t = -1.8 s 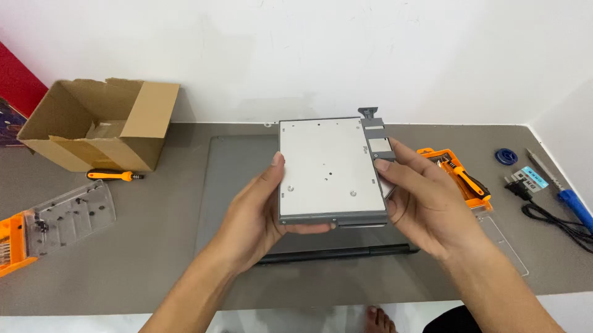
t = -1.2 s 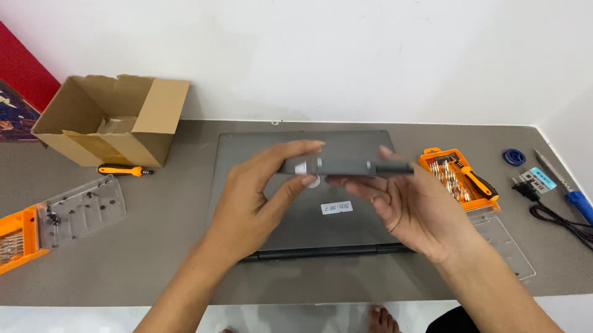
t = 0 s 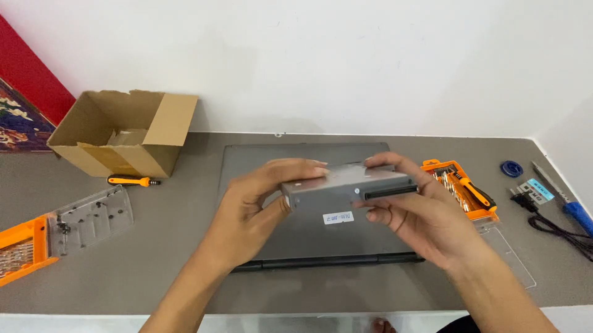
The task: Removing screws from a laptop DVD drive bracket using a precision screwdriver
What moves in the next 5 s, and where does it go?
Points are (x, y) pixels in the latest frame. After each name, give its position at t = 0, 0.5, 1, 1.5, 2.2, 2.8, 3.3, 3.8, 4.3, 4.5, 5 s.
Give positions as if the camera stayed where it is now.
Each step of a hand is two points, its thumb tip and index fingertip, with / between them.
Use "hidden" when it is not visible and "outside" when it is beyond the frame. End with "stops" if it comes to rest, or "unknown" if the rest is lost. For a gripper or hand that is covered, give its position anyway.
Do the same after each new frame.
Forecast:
silver and gray laptop DVD drive: (347, 185) (358, 194) (370, 198) (378, 201) (345, 178) (331, 181) (330, 190) (336, 198) (336, 207) stops
gray DVD drive faceplate strip: hidden hidden hidden hidden (334, 132) (317, 143) (323, 152) (331, 153) stops
left hand: (281, 206)/(320, 174) (309, 201)/(334, 189) (329, 216)/(354, 205) (339, 219)/(369, 216) (283, 175)/(282, 125) (297, 177)/(282, 180) (296, 185)/(292, 171) (301, 184)/(278, 190) (302, 184)/(274, 194) (301, 184)/(290, 190) (301, 183)/(268, 194)
right hand: (377, 199)/(369, 166) (386, 193)/(378, 168) (385, 172)/(375, 128) (421, 169)/(396, 118) (387, 169)/(409, 110) (381, 180)/(380, 144) (370, 197)/(385, 130) (379, 198)/(390, 159) (379, 194)/(388, 166) (375, 191)/(384, 159) (374, 197)/(386, 148)

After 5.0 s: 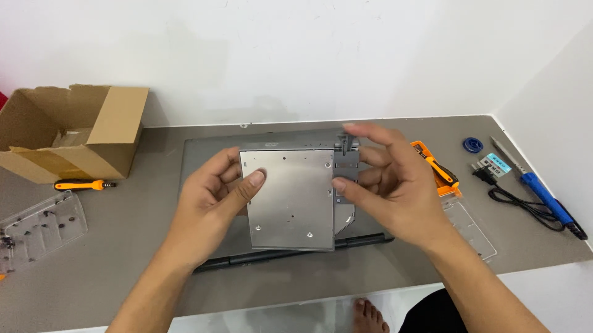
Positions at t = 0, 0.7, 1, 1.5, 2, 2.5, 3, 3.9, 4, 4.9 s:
silver and gray laptop DVD drive: (296, 197) (293, 188) (294, 188) (294, 189) (296, 188) (296, 188) (310, 168) (321, 176) (321, 176) (288, 221)
gray DVD drive faceplate strip: (288, 145) (286, 150) (286, 150) (286, 150) (287, 148) (288, 150) (304, 170) (317, 182) (317, 182) (304, 176)
left hand: (261, 175)/(226, 189) (257, 179)/(244, 172) (257, 179)/(234, 183) (258, 179)/(236, 184) (254, 180)/(242, 162) (254, 182)/(243, 159) (271, 192)/(246, 189) (280, 199)/(270, 193) (275, 202)/(267, 197) (279, 189)/(278, 164)
right hand: (336, 183)/(344, 133) (339, 186)/(347, 156) (340, 184)/(348, 155) (337, 187)/(355, 138) (343, 182)/(354, 160) (341, 180)/(352, 157) (341, 168)/(344, 138) (348, 180)/(354, 165) (349, 180)/(355, 165) (312, 187)/(307, 181)

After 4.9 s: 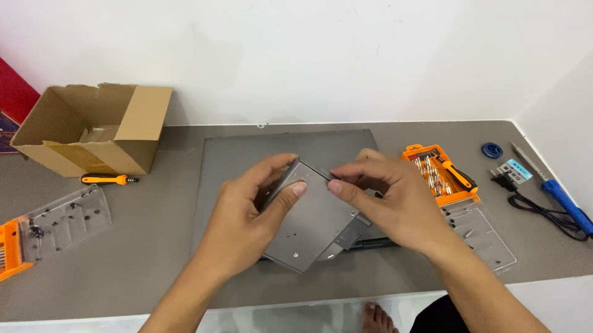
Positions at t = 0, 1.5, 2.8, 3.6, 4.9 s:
silver and gray laptop DVD drive: (308, 218) (331, 220) (364, 242) (329, 200) (320, 149)
gray DVD drive faceplate strip: (324, 175) (362, 161) (368, 175) hidden hidden
left hand: (301, 187)/(299, 163) (271, 232)/(274, 224) (330, 264)/(332, 289) (301, 224)/(337, 219) (310, 193)/(295, 165)
right hand: (333, 186)/(326, 181) (357, 167)/(363, 157) (359, 183)/(356, 176) (367, 183)/(360, 177) (454, 178)/(457, 161)

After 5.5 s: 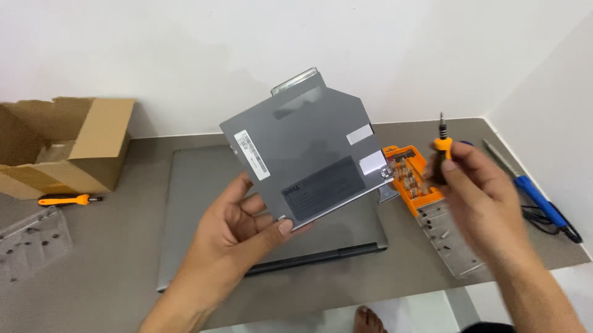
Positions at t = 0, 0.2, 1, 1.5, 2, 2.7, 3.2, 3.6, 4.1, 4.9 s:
silver and gray laptop DVD drive: (308, 150) (306, 148) (278, 150) (270, 152) (265, 153) (233, 204) (229, 199) (242, 201) (250, 210) (224, 214)
orange and black precision screwdriver: (442, 155) (423, 160) (362, 178) (363, 179) (374, 202) (264, 273) (265, 235) (238, 256) (234, 250) (231, 249)
small metal screwdriver bit: (442, 117) (435, 119) (384, 151) (386, 150) (403, 186) hidden hidden (252, 230) (249, 219) (246, 220)
left hand: (290, 222)/(289, 165) (292, 220)/(291, 163) (256, 216)/(255, 172) (250, 218)/(251, 160) (244, 207)/(238, 143) (228, 198)/(213, 131) (173, 170)/(215, 162) (194, 171)/(230, 172) (219, 186)/(256, 194) (191, 206)/(250, 135)
right hand: (447, 165)/(435, 147) (424, 156)/(386, 146) (339, 182)/(330, 182) (339, 187)/(325, 173) (340, 215)/(329, 186) (271, 279)/(253, 222) (272, 234)/(268, 190) (276, 245)/(274, 223) (273, 235)/(270, 218) (278, 235)/(266, 221)

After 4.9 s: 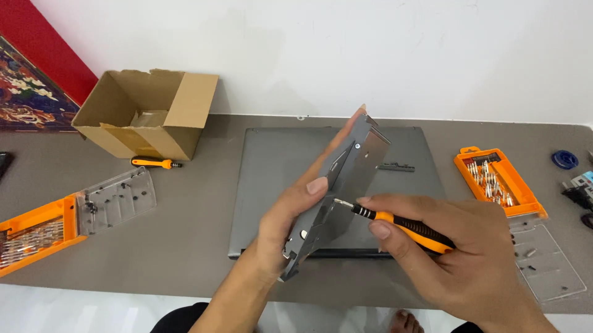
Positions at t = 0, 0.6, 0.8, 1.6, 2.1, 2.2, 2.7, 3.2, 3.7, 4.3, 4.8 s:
silver and gray laptop DVD drive: (339, 192) (333, 188) (331, 187) (334, 190) (333, 191) (333, 192) (328, 198) (286, 185) stops
orange and black precision screwdriver: (408, 228) (402, 222) (398, 223) (405, 217) (398, 220) (393, 225) (382, 211) outside outside outside (482, 153)
small metal screwdriver bit: (343, 203) (345, 196) (343, 193) (347, 196) (347, 195) (347, 196) (348, 194) outside outside outside (571, 173)
left hand: (324, 178)/(364, 114) (331, 166)/(356, 113) (328, 155)/(353, 113) (337, 161)/(356, 118) (338, 159)/(351, 121) (338, 163)/(352, 123) (318, 175)/(347, 175) (256, 169)/(268, 147) (255, 164)/(261, 158) outside (492, 140)/(497, 138)
right hand: (377, 223)/(364, 207) (367, 220)/(363, 198) (366, 217)/(362, 196) (374, 208)/(359, 198) (364, 214)/(364, 198) (363, 215)/(363, 202) (376, 202)/(367, 198) outside outside outside (570, 178)/(563, 169)

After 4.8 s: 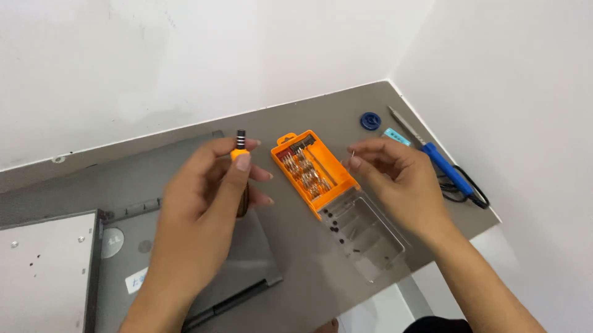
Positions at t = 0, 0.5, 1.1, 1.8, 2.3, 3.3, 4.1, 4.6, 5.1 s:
orange and black precision screwdriver: (241, 174) (229, 176) (225, 173) (217, 172) (217, 172) (216, 172) (212, 172) stops
small metal screwdriver bit: (352, 155) (314, 183) hidden hidden hidden hidden hidden hidden hidden
left hand: (241, 159)/(259, 147) (227, 157)/(252, 146) (223, 153)/(246, 142) (213, 150)/(236, 140) (212, 149)/(238, 139) (211, 150)/(238, 141) (205, 147)/(236, 139) stops
right hand: (351, 162)/(347, 151) (323, 180)/(313, 181) (322, 187)/(314, 185) (318, 197)/(318, 192) (320, 199)/(317, 199) (302, 159)/(294, 155) (293, 167)/(289, 164) (295, 167)/(291, 165) (295, 165)/(283, 161)

